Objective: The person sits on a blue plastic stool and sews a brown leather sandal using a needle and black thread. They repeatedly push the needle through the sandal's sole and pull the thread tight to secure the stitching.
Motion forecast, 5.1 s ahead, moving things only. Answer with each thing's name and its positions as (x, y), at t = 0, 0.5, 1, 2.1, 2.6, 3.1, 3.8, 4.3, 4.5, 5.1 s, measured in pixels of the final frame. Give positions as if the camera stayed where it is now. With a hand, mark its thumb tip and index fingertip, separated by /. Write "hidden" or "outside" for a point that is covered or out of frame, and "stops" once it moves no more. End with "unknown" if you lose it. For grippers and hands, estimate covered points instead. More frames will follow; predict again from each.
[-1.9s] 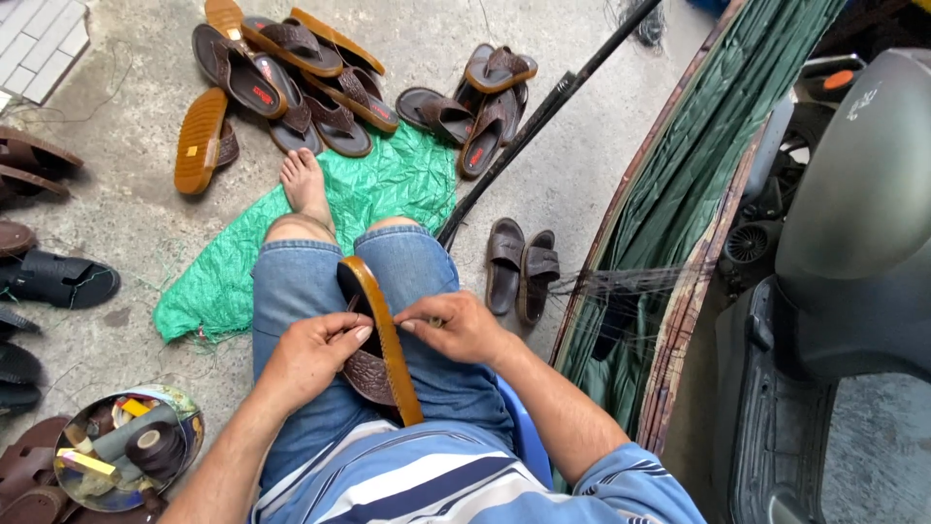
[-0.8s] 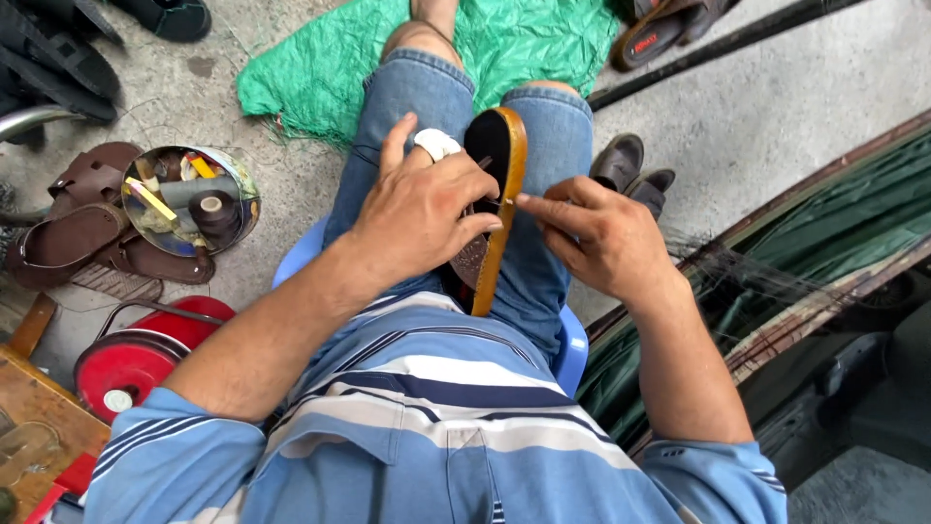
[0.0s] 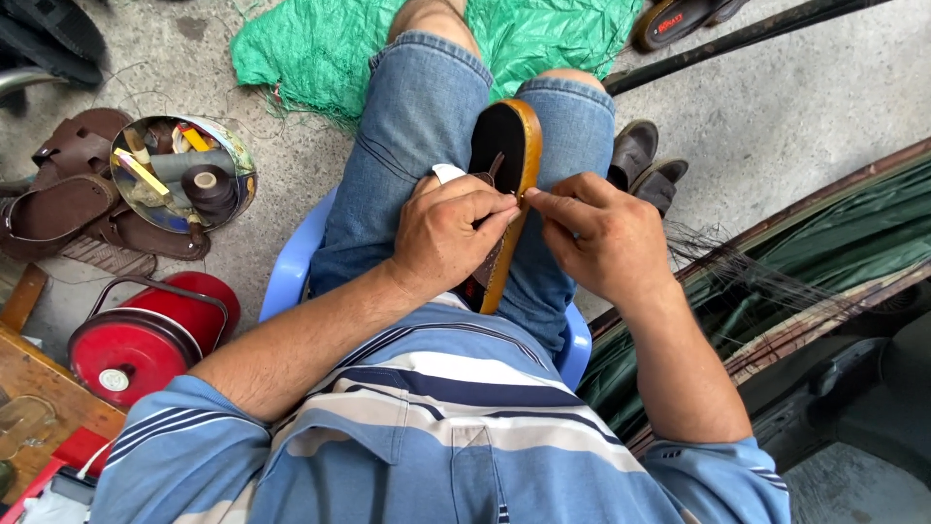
sewing needle with handle: (528, 195) (529, 201) (530, 196) (515, 217) (907, 192) (579, 216) (595, 218) (537, 202) (536, 195) (533, 190)
black sewing thread: (515, 198) (502, 207) (514, 196) (490, 205) (512, 194) (521, 203) (541, 216) (507, 198) hidden hidden
left hand: (510, 208)/(515, 203) (479, 221)/(480, 215) (499, 182)/(518, 159) (483, 211)/(501, 167) (478, 208)/(438, 202) (455, 118)/(487, 130) (528, 241)/(542, 196) (463, 172)/(490, 156) (517, 216)/(510, 193) (519, 205)/(521, 199)
right hand: (550, 220)/(528, 196) (545, 222)/(531, 205) (539, 218)/(530, 198) (508, 215)/(502, 199) (867, 188)/(838, 169) (536, 203)/(539, 199) (558, 216)/(559, 204) (575, 217)/(541, 197) (571, 218)/(539, 197) (560, 211)/(536, 192)

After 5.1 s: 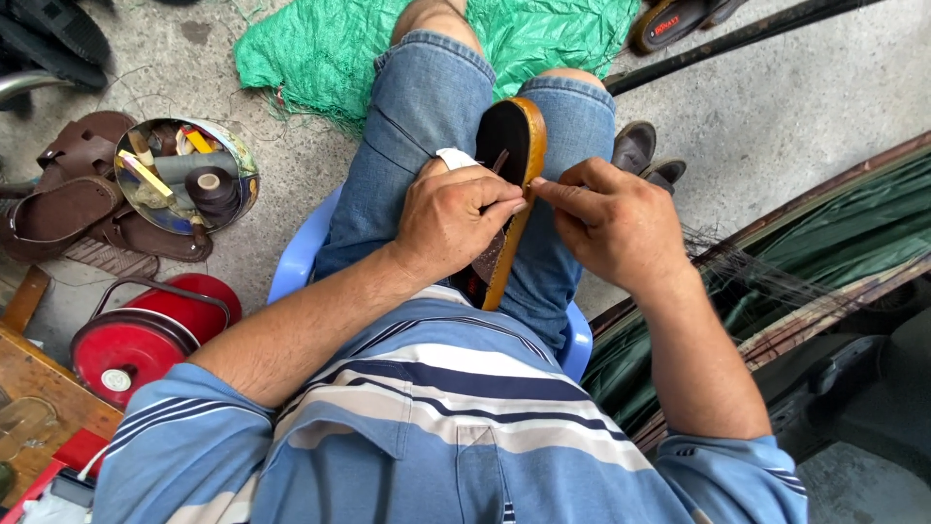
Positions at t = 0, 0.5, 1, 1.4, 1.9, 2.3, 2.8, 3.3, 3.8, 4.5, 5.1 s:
sewing needle with handle: (534, 186) (535, 192) (537, 190) (537, 188) (582, 205) (583, 208) (683, 192) (593, 206) (663, 172) (587, 193) (599, 208)
black sewing thread: hidden hidden (522, 191) (520, 189) (524, 193) (528, 197) (555, 194) (505, 197) (517, 186) (520, 182) (542, 215)
left hand: (520, 202)/(522, 195) (500, 199)/(499, 199) (509, 214)/(500, 217) (509, 182)/(523, 170) (516, 180)/(535, 166) (500, 209)/(535, 162) (462, 221)/(490, 170) (463, 220)/(491, 166) (490, 166)/(492, 142) (508, 237)/(514, 188) (529, 224)/(538, 192)
right hand: (560, 208)/(537, 189) (553, 220)/(536, 197) (551, 214)/(538, 192) (543, 214)/(539, 188) (590, 240)/(566, 195) (544, 199)/(547, 189) (651, 175)/(645, 168) (566, 202)/(562, 211) (685, 153)/(671, 142) (545, 181)/(544, 175) (559, 209)/(559, 192)

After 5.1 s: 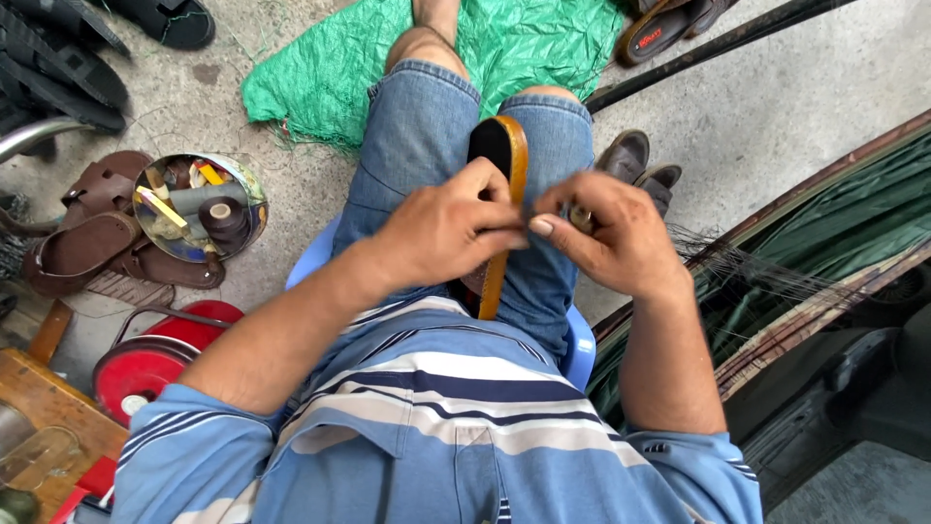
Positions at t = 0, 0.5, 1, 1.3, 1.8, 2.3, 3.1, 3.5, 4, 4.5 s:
sewing needle with handle: (577, 215) (519, 198) (517, 199) (512, 191) (520, 199) (523, 193) (590, 198) (584, 199) (592, 172) (556, 201)
black sewing thread: (525, 224) (486, 199) (493, 203) (497, 205) (502, 209) (503, 194) (534, 192) (496, 205) (501, 190) (501, 196)
left hand: (513, 233)/(521, 203) (453, 181)/(473, 163) (502, 214)/(504, 206) (500, 211)/(506, 202) (481, 204)/(478, 207) (492, 188)/(505, 156) (494, 205)/(532, 154) (476, 214)/(507, 147) (474, 167)/(483, 139) (450, 219)/(443, 226)
right hand: (540, 218)/(540, 202) (545, 215)/(523, 197) (551, 211)/(522, 196) (532, 203)/(516, 194) (540, 222)/(520, 202) (535, 217)/(526, 197) (547, 201)/(549, 192) (540, 211)/(541, 208) (561, 167)/(561, 162) (542, 201)/(543, 172)

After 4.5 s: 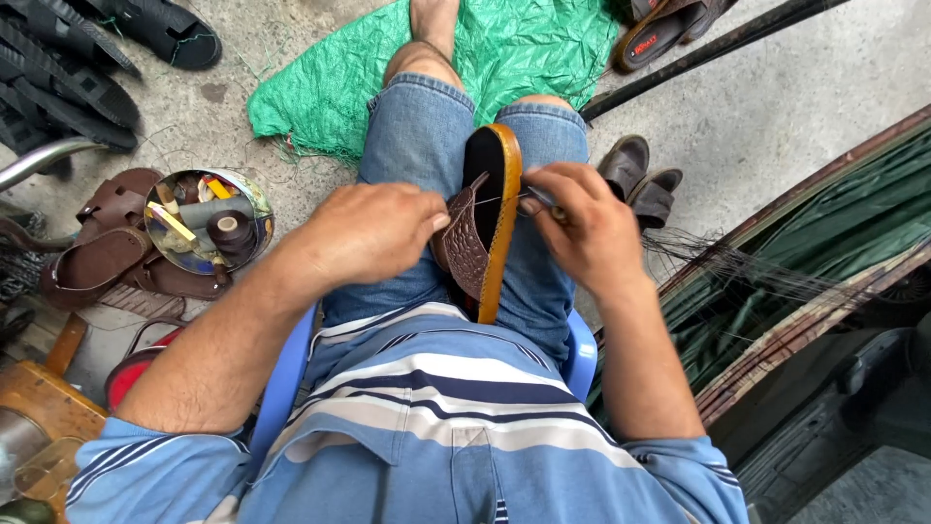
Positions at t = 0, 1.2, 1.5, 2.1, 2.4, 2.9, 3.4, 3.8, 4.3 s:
sewing needle with handle: (547, 204) (526, 199) (516, 194) (512, 187) (507, 186) (507, 189) (504, 188) (570, 202) (586, 207)
black sewing thread: (492, 199) (486, 201) (489, 199) (406, 125) (483, 195) (485, 189) (488, 189) (533, 197) (489, 195)
left hand: (440, 223)/(436, 231) (190, 69)/(171, 48) (502, 218)/(495, 180) (501, 204)/(501, 196) (464, 199)/(460, 196) (478, 176)/(486, 158) (472, 183)/(493, 151) (478, 187)/(505, 169) (475, 216)/(499, 162)
right hand: (533, 204)/(533, 175) (551, 214)/(529, 186) (551, 207)/(515, 188) (535, 200)/(514, 186) (526, 209)/(511, 196) (520, 207)/(513, 189) (517, 208)/(507, 187) (579, 222)/(562, 181) (549, 198)/(558, 169)

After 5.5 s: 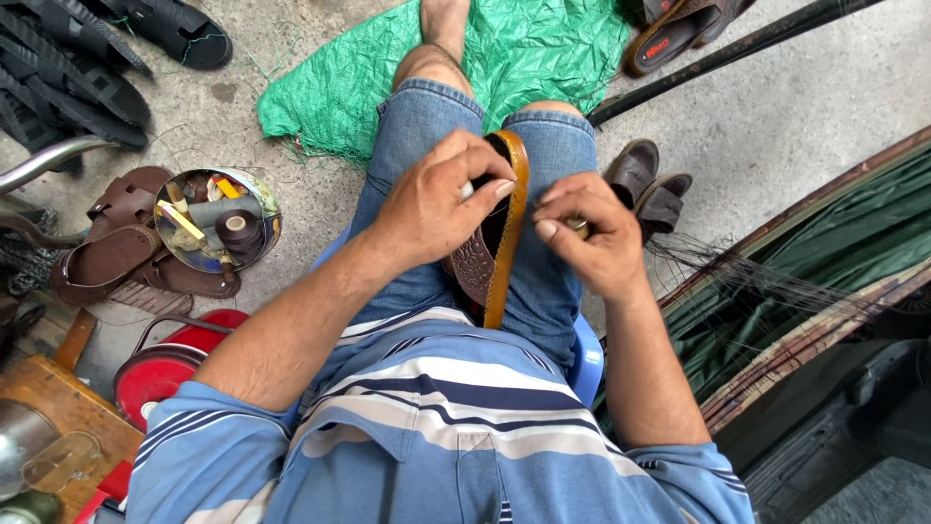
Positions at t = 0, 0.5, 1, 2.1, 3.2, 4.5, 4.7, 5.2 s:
sewing needle with handle: (573, 223) (512, 199) (566, 193) (556, 184) (521, 184) (573, 202) (577, 195) (499, 207)
black sewing thread: (529, 205) (490, 197) (504, 196) (496, 186) (407, 134) (541, 191) (523, 188) (480, 194)
left hand: (502, 187)/(513, 174) (480, 181)/(482, 149) (483, 215)/(489, 214) (225, 73)/(214, 53) (510, 200)/(510, 195) (494, 176)/(530, 154) (483, 198)/(524, 155) (477, 207)/(485, 142)
right hand: (536, 220)/(541, 216) (524, 203)/(518, 187) (560, 173)/(561, 174) (583, 214)/(560, 180) (546, 199)/(529, 187) (583, 213)/(564, 173) (534, 199)/(537, 189) (502, 210)/(494, 192)

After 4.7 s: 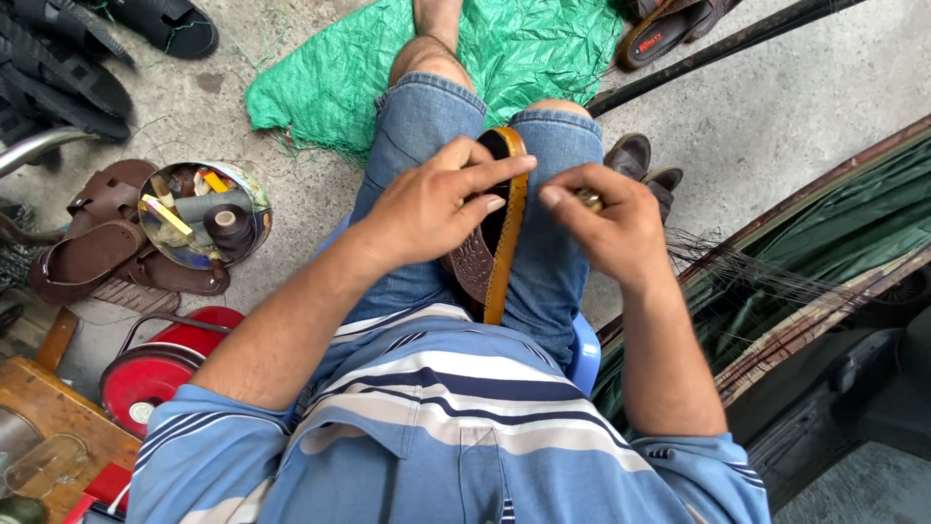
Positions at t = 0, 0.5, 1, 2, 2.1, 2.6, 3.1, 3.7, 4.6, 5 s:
sewing needle with handle: (585, 196) (508, 208) (769, 143) (592, 191) (593, 193) (589, 193) (535, 190) (529, 181) (535, 189) (595, 168)
black sewing thread: (532, 189) (489, 195) (530, 186) (542, 193) (516, 190) (535, 191) (501, 190) hidden hidden (557, 173)
left hand: (493, 199)/(535, 157) (486, 208)/(494, 143) (485, 211)/(486, 199) (476, 220)/(499, 232) (490, 190)/(506, 183) (512, 210)/(516, 163) (289, 117)/(295, 103) (518, 197)/(514, 190) (514, 185)/(530, 168) (509, 174)/(539, 151)
right hand: (543, 200)/(545, 191) (511, 212)/(503, 194) (786, 112)/(784, 71) (552, 179)/(549, 175) (552, 185)/(542, 177) (553, 193)/(550, 188) (573, 207)/(539, 182) (558, 198)/(531, 175) (548, 201)/(531, 181) (605, 218)/(567, 175)

